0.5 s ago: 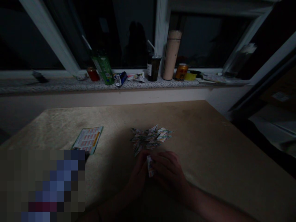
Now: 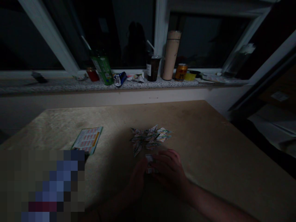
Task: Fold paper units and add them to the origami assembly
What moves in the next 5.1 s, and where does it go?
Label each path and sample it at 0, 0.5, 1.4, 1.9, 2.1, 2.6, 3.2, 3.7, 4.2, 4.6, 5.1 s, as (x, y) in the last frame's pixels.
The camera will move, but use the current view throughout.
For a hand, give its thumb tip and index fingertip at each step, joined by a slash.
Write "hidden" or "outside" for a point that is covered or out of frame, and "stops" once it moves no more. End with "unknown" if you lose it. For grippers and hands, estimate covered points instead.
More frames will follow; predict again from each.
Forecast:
small folded printed paper: (150, 165) (150, 168) (158, 167) (157, 170) (154, 169) (154, 167) (154, 166) (154, 163) stops
right hand: (155, 174)/(151, 165) (158, 178)/(152, 172) (155, 177)/(160, 170) (156, 179)/(159, 170) (157, 179)/(156, 167) (159, 168)/(164, 174) (160, 164)/(162, 165) (159, 162)/(162, 173) stops

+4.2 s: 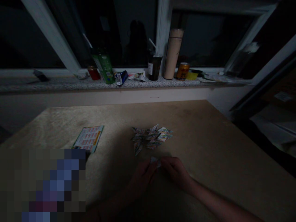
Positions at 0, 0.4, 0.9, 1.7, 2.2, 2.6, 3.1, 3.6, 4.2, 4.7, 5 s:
small folded printed paper: (155, 162) (155, 162) (156, 162) (157, 158) (160, 157) (160, 158) (160, 162) (156, 167) (161, 166) (158, 159) (158, 158)
left hand: (157, 161)/(155, 172) (156, 162)/(155, 172) (157, 161)/(155, 171) (154, 161)/(152, 170) (154, 161)/(151, 169) (153, 164)/(154, 167) (156, 165)/(156, 173) (162, 168)/(158, 179) (160, 165)/(156, 179) (155, 160)/(153, 173) (154, 159)/(152, 171)
right hand: (162, 160)/(165, 173) (161, 161)/(161, 173) (161, 159)/(163, 172) (160, 157)/(163, 166) (160, 158)/(162, 170) (161, 156)/(163, 167) (160, 160)/(163, 170) (158, 161)/(162, 171) (161, 156)/(166, 166) (160, 156)/(165, 170) (161, 156)/(171, 167)

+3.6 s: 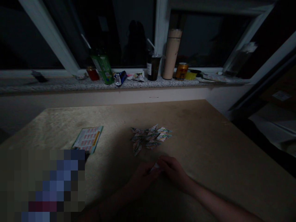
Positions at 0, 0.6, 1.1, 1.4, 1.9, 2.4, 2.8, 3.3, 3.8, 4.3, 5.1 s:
small folded printed paper: (156, 167) (161, 166) (157, 159) (157, 159) (156, 158) (156, 156) (159, 155) (160, 155) (158, 157) (158, 158) (156, 158)
left hand: (162, 168)/(157, 179) (159, 165)/(156, 179) (155, 160)/(152, 173) (154, 159)/(152, 172) (155, 160)/(155, 169) (155, 160)/(154, 170) (154, 160)/(154, 169) (154, 160)/(152, 169) (153, 161)/(154, 153) (157, 164)/(158, 153) (158, 165)/(158, 154)
right hand: (157, 161)/(162, 171) (161, 157)/(165, 166) (160, 156)/(165, 170) (161, 156)/(171, 167) (159, 157)/(163, 170) (158, 160)/(158, 167) (158, 158)/(161, 165) (160, 157)/(162, 169) (163, 154)/(162, 174) (159, 163)/(157, 160) (158, 162)/(156, 157)

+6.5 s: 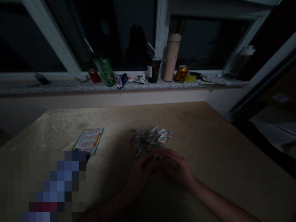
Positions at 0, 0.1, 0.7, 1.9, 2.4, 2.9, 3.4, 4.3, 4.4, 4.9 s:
small folded printed paper: (158, 158) (157, 158) (157, 162) (151, 158) (152, 159) (156, 163) (157, 164) (160, 170) (160, 170) (158, 163)
left hand: (156, 160)/(158, 159) (155, 159)/(159, 163) (157, 163)/(160, 166) (157, 163)/(157, 167) (158, 163)/(159, 167) (160, 168)/(161, 173) (161, 169)/(165, 179) (164, 173)/(161, 190) (164, 173)/(161, 189) (152, 165)/(156, 167)
right hand: (162, 163)/(157, 154) (163, 163)/(157, 155) (160, 166)/(153, 154) (158, 168)/(151, 159) (165, 164)/(155, 161) (159, 163)/(158, 171) (158, 163)/(162, 169) (158, 158)/(161, 176) (158, 158)/(161, 176) (155, 165)/(161, 178)

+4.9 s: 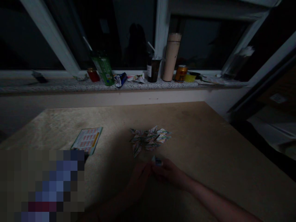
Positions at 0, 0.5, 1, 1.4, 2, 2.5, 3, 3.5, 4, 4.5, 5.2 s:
small folded printed paper: (157, 162) (158, 166) (157, 166) (159, 168) (153, 163) (153, 163) (154, 160) (155, 168) (155, 170) (157, 166) (156, 161)
left hand: (150, 164)/(155, 167) (151, 163)/(154, 165) (154, 165)/(155, 176) (160, 168)/(158, 181) (160, 169)/(154, 183) (159, 168)/(154, 181) (151, 159)/(154, 163) (152, 161)/(154, 164) (152, 161)/(152, 168) (148, 160)/(150, 164) (158, 169)/(151, 158)
right hand: (154, 165)/(160, 178) (153, 171)/(161, 180) (158, 160)/(159, 175) (159, 158)/(162, 169) (154, 164)/(156, 176) (157, 160)/(156, 175) (158, 159)/(157, 163) (155, 165)/(155, 169) (156, 164)/(156, 173) (160, 159)/(161, 166) (164, 156)/(166, 163)

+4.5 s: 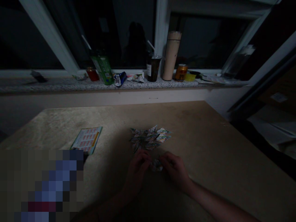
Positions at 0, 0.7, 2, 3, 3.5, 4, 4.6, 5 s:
small folded printed paper: (157, 165) (156, 161) (150, 159) (151, 162) (152, 165) (155, 165) (157, 169) (158, 170)
left hand: (148, 160)/(150, 164) (158, 169)/(151, 158) (152, 158)/(144, 149) (153, 161)/(154, 172) (154, 165)/(153, 172) (157, 167)/(154, 181) (150, 163)/(154, 172) (151, 164)/(153, 170)
right hand: (160, 158)/(161, 166) (164, 156)/(166, 162) (154, 162)/(155, 168) (156, 162)/(155, 174) (158, 161)/(158, 171) (158, 160)/(160, 171) (161, 160)/(159, 175) (165, 159)/(160, 173)

